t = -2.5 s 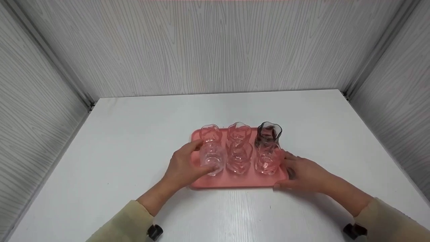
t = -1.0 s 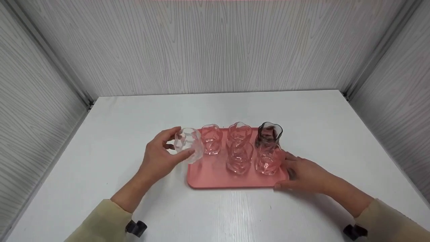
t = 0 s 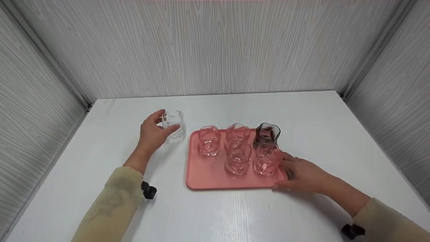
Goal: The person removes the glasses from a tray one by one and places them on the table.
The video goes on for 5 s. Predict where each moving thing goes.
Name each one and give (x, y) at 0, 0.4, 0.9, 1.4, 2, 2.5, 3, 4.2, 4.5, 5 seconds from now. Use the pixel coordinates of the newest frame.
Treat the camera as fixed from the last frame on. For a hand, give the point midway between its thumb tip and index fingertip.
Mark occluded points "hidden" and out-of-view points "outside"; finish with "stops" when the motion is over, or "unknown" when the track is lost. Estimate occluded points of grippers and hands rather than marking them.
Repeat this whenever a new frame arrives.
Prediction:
pink tinted glass: (209, 141) (209, 141) (209, 141) (209, 141) (209, 141) (209, 140) (209, 141) (208, 145) (197, 140) (157, 128)
left hand: (169, 114) (172, 114) (173, 113) (173, 113) (189, 117) (210, 128) (211, 130) (209, 133) (198, 129) (158, 117)

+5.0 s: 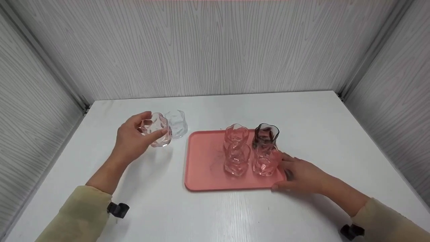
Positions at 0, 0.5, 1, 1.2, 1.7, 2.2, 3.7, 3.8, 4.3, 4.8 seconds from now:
pink tinted glass: (156, 130) (143, 125) (145, 122) (147, 124) (150, 126) stops
left hand: (156, 118) (142, 113) (144, 110) (145, 112) (148, 115) (151, 114) (185, 116) (194, 121) (227, 143) (235, 149)

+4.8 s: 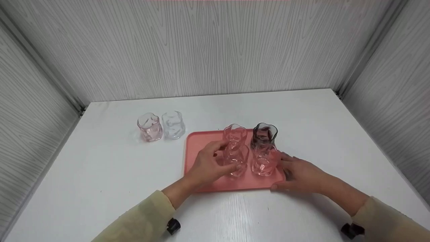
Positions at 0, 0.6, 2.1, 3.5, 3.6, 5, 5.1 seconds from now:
pink tinted glass: (236, 161) (235, 161) (233, 162) (171, 137) (171, 138) (170, 143) (170, 143)
left hand: (233, 149) (234, 150) (236, 150) (168, 127) (167, 127) (167, 133) (167, 134)

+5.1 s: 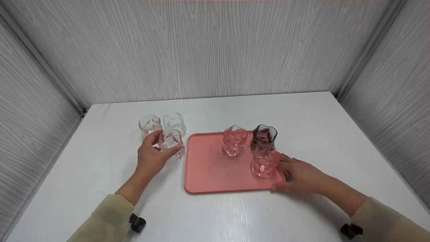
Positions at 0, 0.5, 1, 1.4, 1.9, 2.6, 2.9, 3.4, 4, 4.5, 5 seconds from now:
pink tinted glass: (234, 141) (234, 141) (234, 141) (234, 141) (235, 140) (235, 141) (234, 143) (226, 138) (204, 129) (180, 124) (153, 126)
left hand: (169, 135) (169, 136) (179, 127) (221, 127) (236, 130) (236, 131) (236, 132) (227, 128) (205, 119) (180, 114) (153, 116)

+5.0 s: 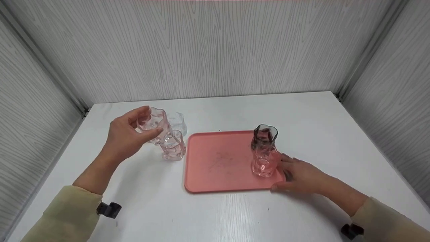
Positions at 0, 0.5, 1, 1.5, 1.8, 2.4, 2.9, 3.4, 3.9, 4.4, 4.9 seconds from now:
pink tinted glass: (154, 126) (138, 133) (138, 141) (140, 144) stops
left hand: (154, 116) (138, 122) (137, 130) (139, 134) (140, 136) (141, 136) (140, 136) (133, 126) (169, 118) (240, 135) (262, 148)

